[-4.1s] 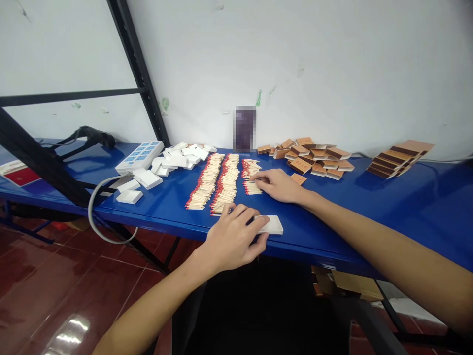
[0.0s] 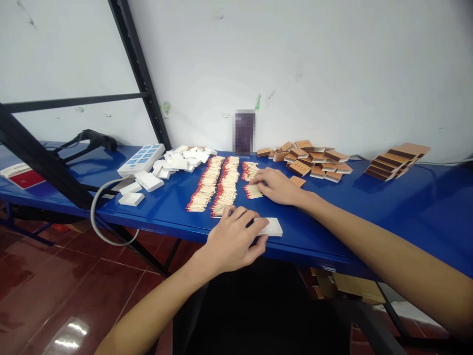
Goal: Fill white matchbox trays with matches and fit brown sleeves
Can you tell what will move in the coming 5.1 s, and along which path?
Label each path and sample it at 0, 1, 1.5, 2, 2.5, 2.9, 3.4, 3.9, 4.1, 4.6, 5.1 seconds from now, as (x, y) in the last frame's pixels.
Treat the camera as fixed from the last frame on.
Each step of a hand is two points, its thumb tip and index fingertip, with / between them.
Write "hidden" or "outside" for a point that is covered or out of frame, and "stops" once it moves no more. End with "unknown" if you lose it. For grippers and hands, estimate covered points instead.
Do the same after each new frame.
white matchbox tray: (270, 227) (270, 227) (270, 227) (268, 224) (266, 224) stops
bunch of red-tipped matches: (253, 191) (254, 192) (254, 192) (255, 194) (265, 200) (268, 198) (262, 218) (264, 221) stops
left hand: (266, 235)/(267, 225) (266, 236)/(267, 225) (265, 236)/(269, 222) (264, 234)/(269, 218) (263, 232)/(265, 212) (260, 227)/(260, 203) (261, 228)/(261, 208) (263, 228)/(263, 211) (263, 229)/(263, 217) (263, 229)/(266, 220) (262, 229)/(265, 221)
right hand: (258, 183)/(249, 187) (264, 187)/(253, 187) (254, 197)/(248, 182) (255, 197)/(255, 198) (268, 204)/(272, 205) (267, 202)/(274, 204) (264, 221)/(267, 224) (268, 219)/(268, 224) (266, 220)/(268, 226) (269, 222)/(273, 230) (267, 224)/(270, 228)

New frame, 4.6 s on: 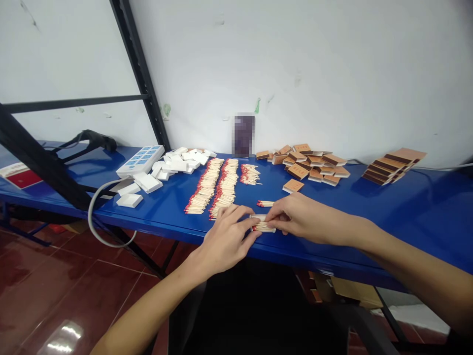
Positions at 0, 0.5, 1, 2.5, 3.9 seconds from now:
left hand: (261, 232)/(264, 223) (260, 232)/(263, 224) (260, 232)/(261, 222) (259, 232)/(260, 204) (259, 232)/(261, 221)
right hand: (267, 225)/(271, 234) (265, 227)/(268, 231) (262, 225)/(266, 229) (271, 208)/(278, 209) (270, 211)/(273, 211)

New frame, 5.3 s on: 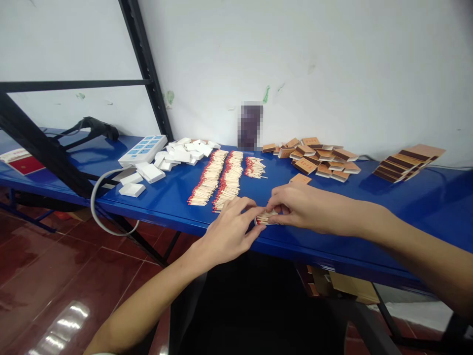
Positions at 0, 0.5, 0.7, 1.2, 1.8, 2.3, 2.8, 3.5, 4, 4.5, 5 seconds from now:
right hand: (268, 219)/(272, 221) (272, 219)/(277, 226) (273, 215)/(274, 221) (269, 220)/(268, 220) (277, 204)/(278, 202) (273, 211)/(280, 218) (263, 175)/(258, 171) (254, 176)/(257, 179) (257, 179)/(257, 181) (257, 176)/(251, 179) (256, 176)/(250, 178)

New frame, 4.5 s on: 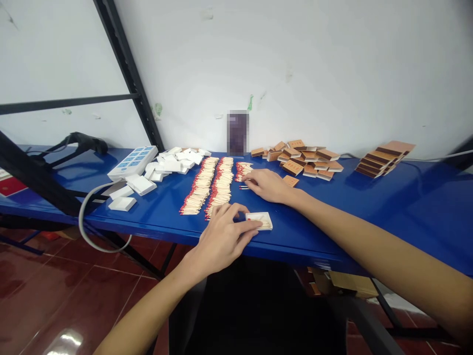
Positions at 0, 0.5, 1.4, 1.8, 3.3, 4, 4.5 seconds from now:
right hand: (248, 181)/(243, 184) (247, 182)/(242, 184) (257, 180)/(252, 182) (260, 184)/(262, 188) (251, 184)/(252, 187) (245, 179)/(244, 183) (245, 178)/(244, 181)

